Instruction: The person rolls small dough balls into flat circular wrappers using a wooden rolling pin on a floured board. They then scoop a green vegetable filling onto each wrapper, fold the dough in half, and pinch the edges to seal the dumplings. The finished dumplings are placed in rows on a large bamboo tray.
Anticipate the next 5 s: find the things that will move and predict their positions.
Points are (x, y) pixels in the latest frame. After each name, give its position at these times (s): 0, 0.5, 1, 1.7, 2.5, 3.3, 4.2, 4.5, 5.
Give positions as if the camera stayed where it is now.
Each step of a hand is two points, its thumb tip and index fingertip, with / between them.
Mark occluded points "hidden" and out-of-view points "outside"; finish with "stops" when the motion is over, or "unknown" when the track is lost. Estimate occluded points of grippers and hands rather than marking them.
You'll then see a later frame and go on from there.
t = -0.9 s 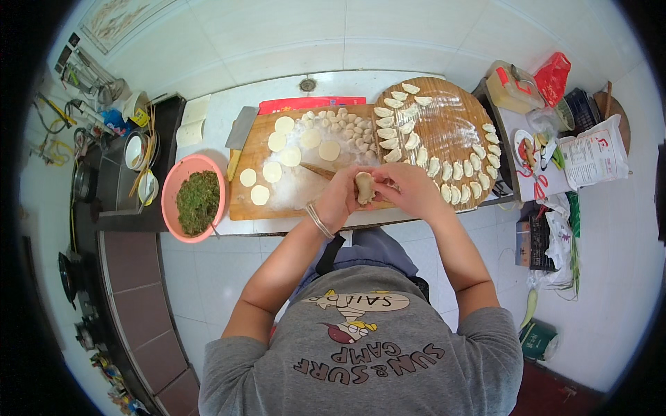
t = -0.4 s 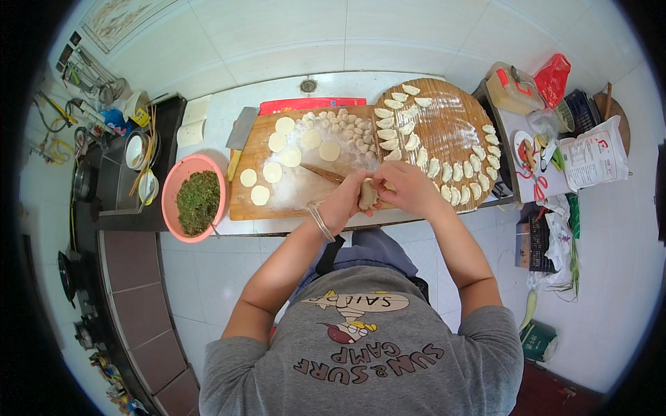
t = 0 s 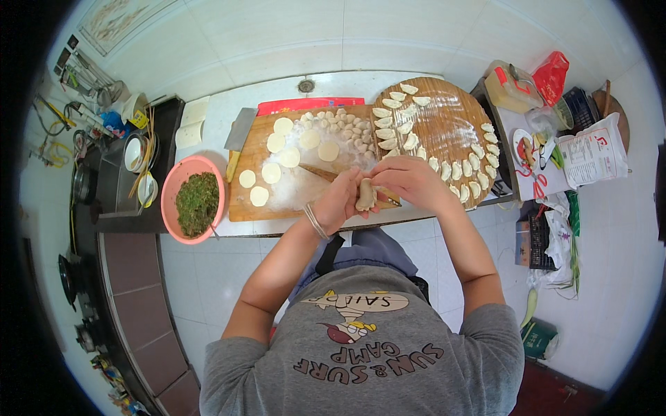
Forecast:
hand-folded dumpling: (365, 194) (367, 196) (364, 197) (366, 179) (472, 148) (477, 141) (477, 141) (477, 141) hidden
round dough wrapper: (328, 151) (328, 151) (328, 151) (328, 151) (328, 151) (328, 151) (310, 152) (261, 190) (208, 260)
metal fork: (213, 231) (213, 231) (213, 231) (213, 231) hidden hidden hidden hidden (179, 233)
left hand: (355, 167)/(384, 181) (356, 166)/(385, 185) (353, 164)/(384, 187) (343, 161)/(374, 167) (421, 156)/(426, 171) (354, 157)/(354, 158) (313, 159)/(309, 157) (257, 192)/(253, 186) (204, 265)/(208, 254)
right hand: (383, 185)/(380, 181) (376, 188)/(375, 181) (374, 184)/(367, 177) (366, 187)/(374, 176) (471, 155)/(475, 147) (452, 131)/(454, 124) (380, 147)/(379, 141) (305, 186)/(301, 175) (218, 235)/(210, 234)

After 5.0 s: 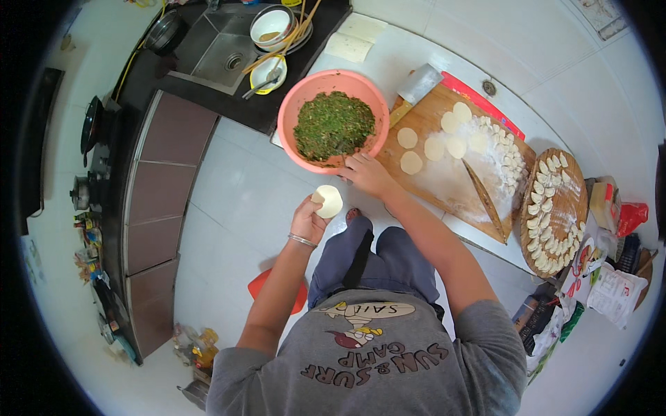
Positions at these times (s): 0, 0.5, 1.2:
round dough wrapper: (327, 201) (316, 184) (319, 154)
metal fork: (335, 164) (345, 154) (354, 122)
left hand: (318, 204)/(324, 190) (305, 181)/(314, 174) (301, 146)/(316, 140)
right hand: (348, 177)/(340, 171) (358, 167)/(355, 164) (394, 120)/(381, 122)

